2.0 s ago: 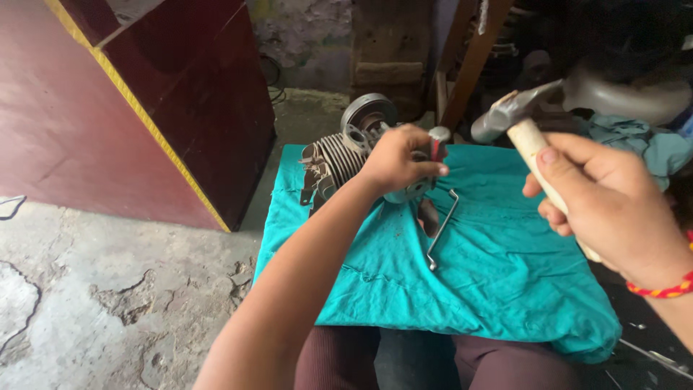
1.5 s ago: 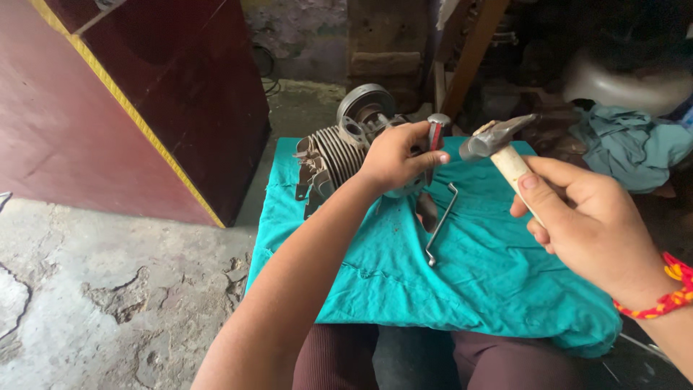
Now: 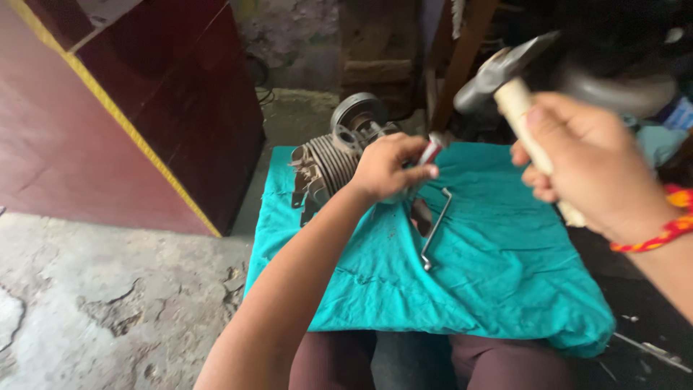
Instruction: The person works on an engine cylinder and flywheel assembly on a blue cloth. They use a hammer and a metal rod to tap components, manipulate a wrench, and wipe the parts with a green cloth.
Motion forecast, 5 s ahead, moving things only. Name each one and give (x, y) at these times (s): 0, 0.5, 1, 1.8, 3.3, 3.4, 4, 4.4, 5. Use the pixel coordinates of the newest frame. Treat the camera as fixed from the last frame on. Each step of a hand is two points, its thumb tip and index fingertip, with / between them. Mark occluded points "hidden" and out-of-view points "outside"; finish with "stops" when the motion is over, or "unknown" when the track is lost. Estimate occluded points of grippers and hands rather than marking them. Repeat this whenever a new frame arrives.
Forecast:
hammer with pale wooden handle: (519, 109) (496, 124) (551, 49) (513, 131) (523, 161) (522, 159) (533, 122) (522, 112) (483, 133)
red metal chisel: (428, 156) (419, 149) (425, 153) (423, 145) (440, 149) (440, 151) (417, 151) (432, 155) (414, 159)
right hand: (529, 117)/(505, 122) (507, 130)/(486, 130) (566, 72)/(533, 76) (525, 138)/(503, 130) (538, 178)/(513, 160) (536, 176)/(513, 157) (538, 135)/(514, 121) (510, 139)/(490, 127) (487, 153)/(467, 125)

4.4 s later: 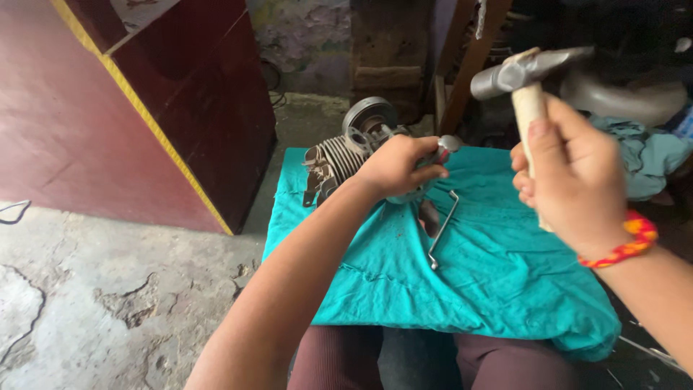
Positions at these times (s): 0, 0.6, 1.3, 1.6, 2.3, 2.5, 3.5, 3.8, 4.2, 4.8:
hammer with pale wooden handle: (531, 110) (493, 126) (473, 135) (486, 132) (553, 94) (518, 113) (462, 150) (492, 194) (522, 250) (522, 250)
red metal chisel: (442, 153) (425, 153) (432, 154) (434, 154) (438, 148) (436, 157) (418, 163) (405, 147) (395, 228) (389, 226)
left hand: (445, 176)/(437, 159) (433, 174)/(432, 158) (439, 174)/(438, 157) (439, 174)/(433, 159) (442, 169)/(434, 152) (436, 178)/(431, 164) (426, 181)/(428, 164) (418, 165)/(413, 160) (405, 217)/(395, 201) (434, 153)/(415, 143)
right hand: (518, 136)/(499, 125) (496, 148)/(477, 122) (488, 147)/(473, 125) (498, 141)/(486, 134) (535, 118)/(519, 123) (519, 133)/(500, 118) (478, 167)/(464, 137) (501, 209)/(499, 186) (450, 220)/(450, 210) (416, 176)/(418, 189)

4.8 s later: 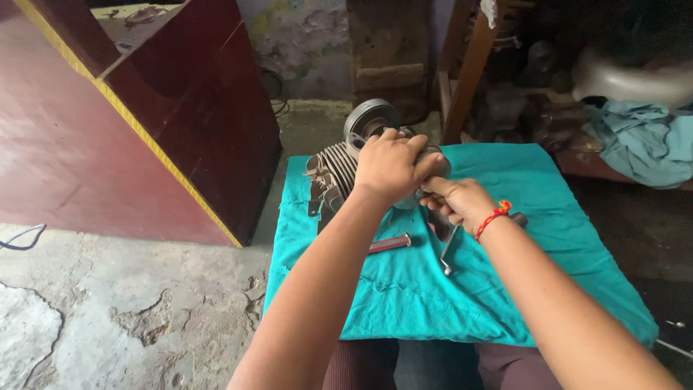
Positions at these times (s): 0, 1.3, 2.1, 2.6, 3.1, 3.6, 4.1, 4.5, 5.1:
pale green rag: (643, 143) (643, 143) (643, 143) (643, 143) (605, 179) (565, 217) (519, 261) (538, 260) (540, 255)
engine cylinder and flywheel assembly: (370, 165) (379, 165) (382, 163) (385, 179) (349, 201) (371, 194) (386, 175) (380, 169) (379, 163)
left hand: (441, 157)/(421, 148) (430, 190)/(424, 146) (438, 183)/(426, 147) (452, 204)/(437, 164) (446, 275)/(434, 198) (444, 223)/(427, 186) (434, 195)/(431, 158) (446, 174)/(427, 153) (447, 162)/(428, 148)
right hand: (424, 181)/(427, 195) (471, 220)/(471, 216) (469, 225)/(465, 222) (586, 198)/(582, 197) (645, 221)/(641, 215) unknown

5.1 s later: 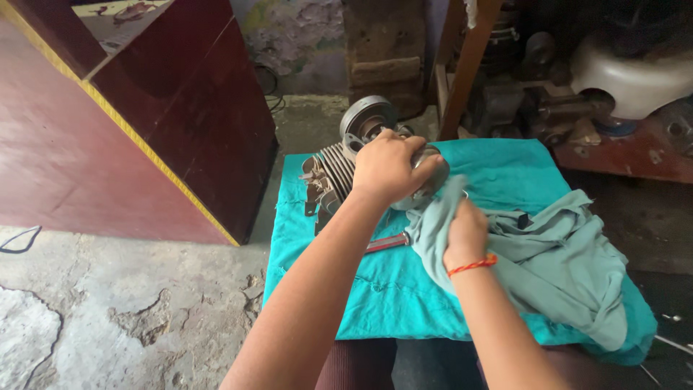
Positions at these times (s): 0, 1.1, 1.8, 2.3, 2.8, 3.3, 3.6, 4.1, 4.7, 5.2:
pale green rag: (531, 258) (533, 254) (517, 245) (504, 242) (514, 252) (523, 239) (521, 239) (513, 249) (507, 251) (513, 252)
left hand: (439, 161)/(421, 145) (428, 145)/(420, 151) (425, 145)/(417, 154) (424, 144)/(416, 155) (424, 145)/(415, 154) (420, 160)/(428, 141) (394, 129)/(380, 123) (374, 127)/(362, 135) stops
right hand: (450, 195)/(442, 199) (431, 184)/(435, 203) (415, 197)/(442, 198) (408, 206)/(436, 199) (440, 206)/(448, 206) (530, 209)/(504, 197) (533, 208)/(508, 191) (471, 239)/(473, 215) (498, 245)/(483, 211) (475, 247)/(461, 233)

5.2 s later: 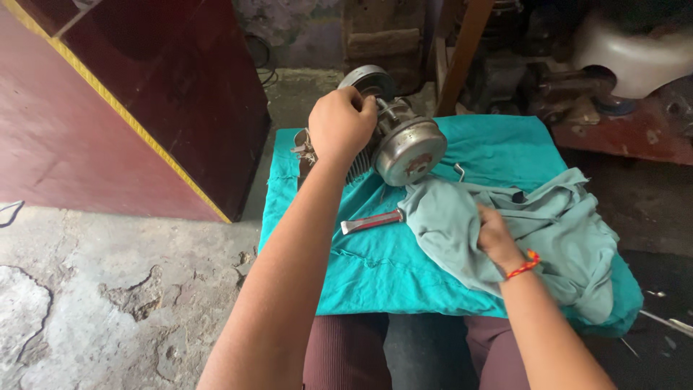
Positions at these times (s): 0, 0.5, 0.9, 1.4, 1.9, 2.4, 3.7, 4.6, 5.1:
pale green rag: (511, 230) (521, 196) (514, 224) (514, 223) (512, 218) (509, 217) (521, 222) (510, 222) (512, 223)
right hand: (470, 227)/(456, 212) (489, 174)/(490, 154) (437, 159)/(425, 170) (428, 162)/(421, 174) (409, 184)/(435, 173) (473, 172)/(448, 172) (471, 182)/(475, 191) (425, 183)/(436, 173) (422, 163)/(424, 170)

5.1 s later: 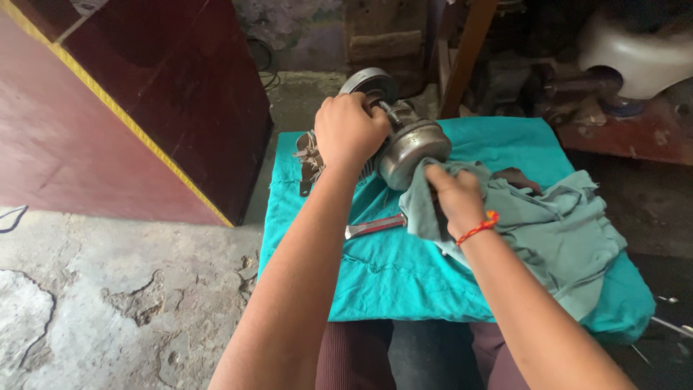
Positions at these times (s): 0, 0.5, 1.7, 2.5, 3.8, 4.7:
right hand: (427, 167)/(430, 174) (446, 165)/(430, 181) (419, 173)/(432, 166) (429, 172)/(419, 188) (425, 167)/(424, 183) (438, 163)/(431, 168)

